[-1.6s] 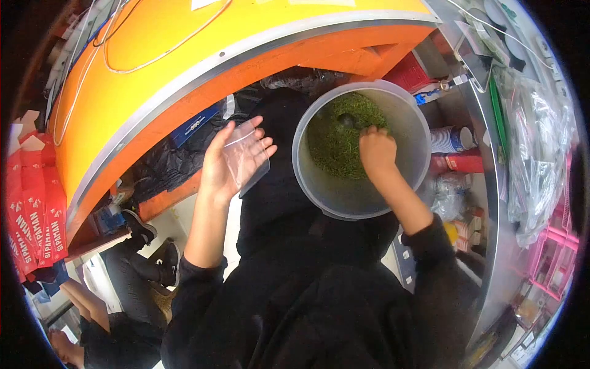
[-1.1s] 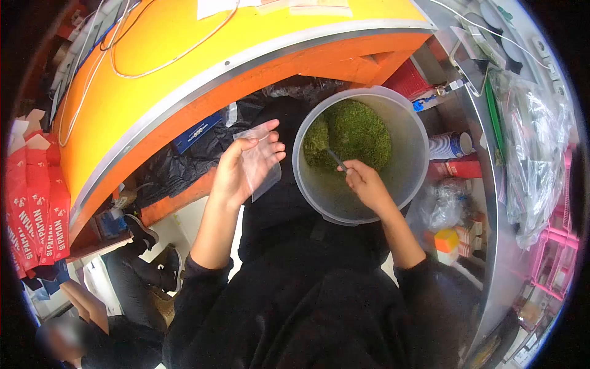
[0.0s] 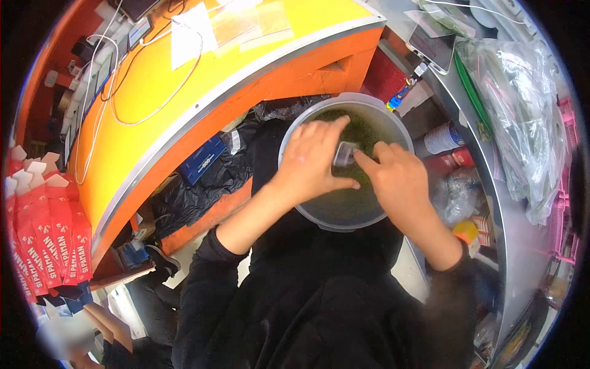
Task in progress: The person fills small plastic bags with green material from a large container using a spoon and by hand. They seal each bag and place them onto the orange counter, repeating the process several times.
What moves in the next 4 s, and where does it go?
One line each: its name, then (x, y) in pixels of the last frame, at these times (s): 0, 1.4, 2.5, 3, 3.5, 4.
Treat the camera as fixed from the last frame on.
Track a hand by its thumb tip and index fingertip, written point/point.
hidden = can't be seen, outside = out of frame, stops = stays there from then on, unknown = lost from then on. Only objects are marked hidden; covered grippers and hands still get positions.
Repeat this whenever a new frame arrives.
black spoon: (352, 155) (326, 199) stops
small clear zip bag: (343, 155) (341, 152) (344, 164) outside outside hidden
small clear zip bag: hidden hidden hidden (231, 28) (335, 116) (331, 146)
left hand: (350, 177)/(350, 126) (360, 175)/(328, 104) (332, 164)/(329, 162) (225, 44)/(220, 32) (315, 122)/(324, 127) (328, 147)/(330, 151)
right hand: (368, 172)/(364, 158) (340, 187)/(338, 158) (345, 163)/(347, 161) (458, 16)/outside (341, 128)/(357, 82) (336, 156)/(340, 147)

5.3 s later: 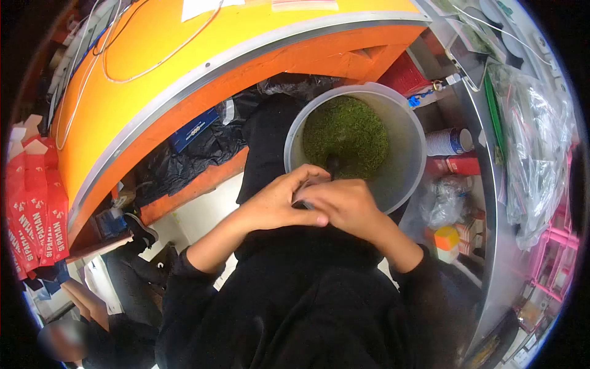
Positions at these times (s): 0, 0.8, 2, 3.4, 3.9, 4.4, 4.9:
black spoon: (333, 167) (323, 152) (362, 171) (343, 197) stops
small clear zip bag: (304, 196) (237, 173) (353, 167) (356, 157) (357, 165) (350, 167) hidden
left hand: (325, 217)/(329, 176) (221, 138)/(260, 135) (355, 182)/(364, 143) (345, 151)/(348, 147) (344, 161)/(343, 158) (341, 163)/(341, 160) outside
right hand: (314, 205)/(306, 196) (334, 164)/(335, 163) (374, 174)/(370, 168) (376, 158)/(373, 154) (368, 161)/(368, 161) (353, 162)/(353, 160) (453, 77)/(465, 53)

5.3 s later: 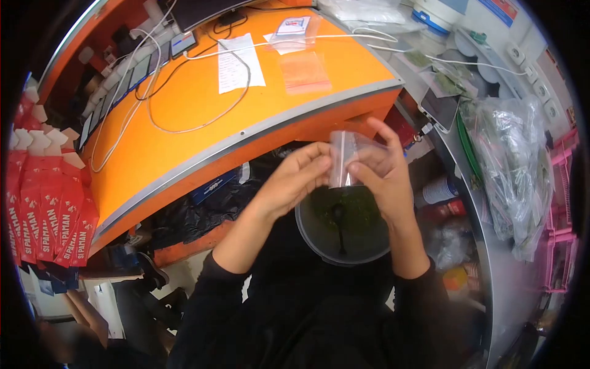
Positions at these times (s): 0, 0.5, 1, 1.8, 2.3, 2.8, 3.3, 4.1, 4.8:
black spoon: (340, 227) (340, 227) (340, 227) (340, 227) (336, 214) (332, 205) (342, 206) (362, 201) (342, 217)
small clear zip bag: (355, 159) (347, 190) (337, 192) (312, 230) (270, 222) (270, 204) (295, 201) (344, 200) (350, 194)
left hand: (334, 154)/(341, 159) (344, 200)/(343, 200) (344, 200)/(343, 208) (327, 240)/(328, 224) (271, 196)/(284, 192) (282, 198)/(280, 189) (309, 209)/(300, 187) (350, 211)/(352, 187) (362, 206)/(342, 160)
right hand: (351, 168)/(369, 124) (346, 199)/(349, 191) (347, 199)/(347, 191) (326, 238)/(319, 225) (344, 186)/(345, 184) (345, 219)/(339, 218) (363, 216)/(355, 214) (388, 212)/(380, 200) (347, 217)/(347, 198)

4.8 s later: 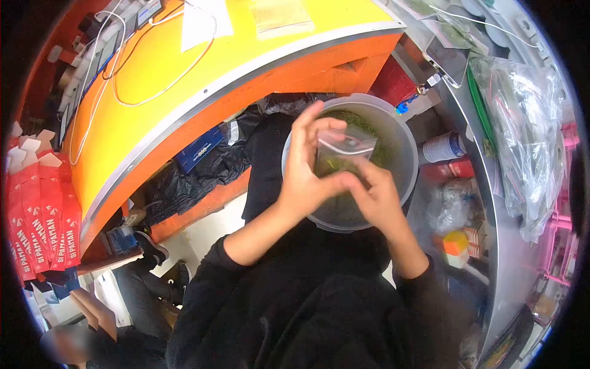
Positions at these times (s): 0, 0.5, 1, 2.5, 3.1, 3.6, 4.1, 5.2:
black spoon: (334, 182) (317, 195) hidden hidden hidden hidden hidden hidden
small clear zip bag: (343, 154) (342, 167) (339, 173) hidden hidden hidden hidden hidden
small clear zip bag: (280, 16) (280, 16) (280, 16) (270, 12) (331, 139) (331, 154) (333, 158) (276, 175)
left hand: (357, 170)/(330, 112) (337, 161)/(338, 158) (334, 170)/(329, 169) (282, 126)/(276, 102) (332, 153)/(331, 152) (338, 167)/(331, 171) (334, 159)/(335, 171) (300, 182)/(301, 162)
right hand: (340, 182)/(340, 158) (357, 159)/(357, 158) (342, 171)/(343, 168) (281, 12)/(283, 7) (348, 155)/(349, 148) (333, 184)/(338, 171) (343, 168)/(347, 163) (309, 194)/(295, 180)

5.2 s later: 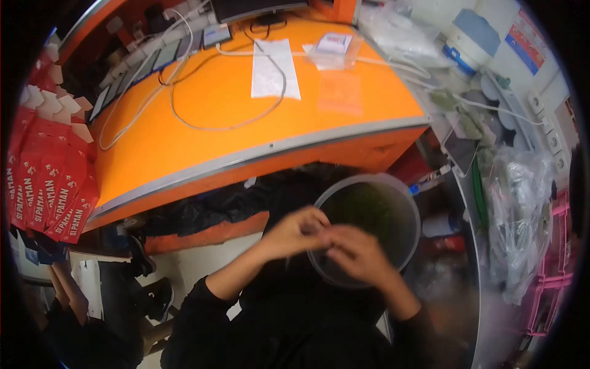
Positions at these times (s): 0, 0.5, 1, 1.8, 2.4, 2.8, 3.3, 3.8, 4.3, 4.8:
black spoon: hidden (331, 256) (353, 216) (342, 229) (368, 235) (366, 225) (376, 227) (353, 242) (330, 255) (330, 255)
small clear zip bag: (309, 231) (267, 242) (268, 237) (286, 237) (337, 227) (364, 226) (354, 221) (361, 230) (356, 235) (355, 235)
left hand: (327, 240)/(328, 223) (257, 217)/(277, 216) (260, 209)/(281, 210) (290, 210)/(298, 204) (342, 239)/(349, 206) (366, 239)/(374, 206) (364, 229)/(358, 209) (372, 242)/(372, 211) (356, 228)/(356, 226) (350, 233)/(348, 230)
right hand: (332, 251)/(325, 237) (331, 242)/(336, 241) (363, 224)/(365, 222) (351, 242)/(344, 242) (392, 241)/(386, 242) (383, 243)/(384, 234) (409, 244)/(405, 235) (371, 231)/(371, 224) (371, 228)/(371, 227) (357, 234)/(359, 231)

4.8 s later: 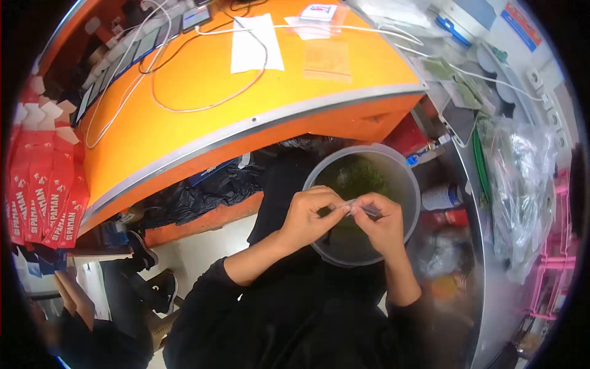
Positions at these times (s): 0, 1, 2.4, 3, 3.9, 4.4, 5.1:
black spoon: (328, 233) (328, 233) hidden (340, 210) (333, 209) (358, 210) (371, 207)
small clear zip bag: (327, 60) (339, 152) (323, 230) (269, 213) (273, 196) (316, 200) (349, 202)
left hand: (346, 208)/(344, 206) (322, 178)/(325, 169) (319, 239)/(305, 233) (280, 200)/(285, 191) (290, 202)/(285, 182) (321, 210)/(322, 186) (356, 213)/(357, 189)
right hand: (353, 209)/(355, 206) (329, 188)/(334, 181) (333, 261)/(327, 258) (339, 224)/(341, 221) (350, 221)/(343, 221) (384, 223)/(377, 221) (409, 226)/(402, 213)

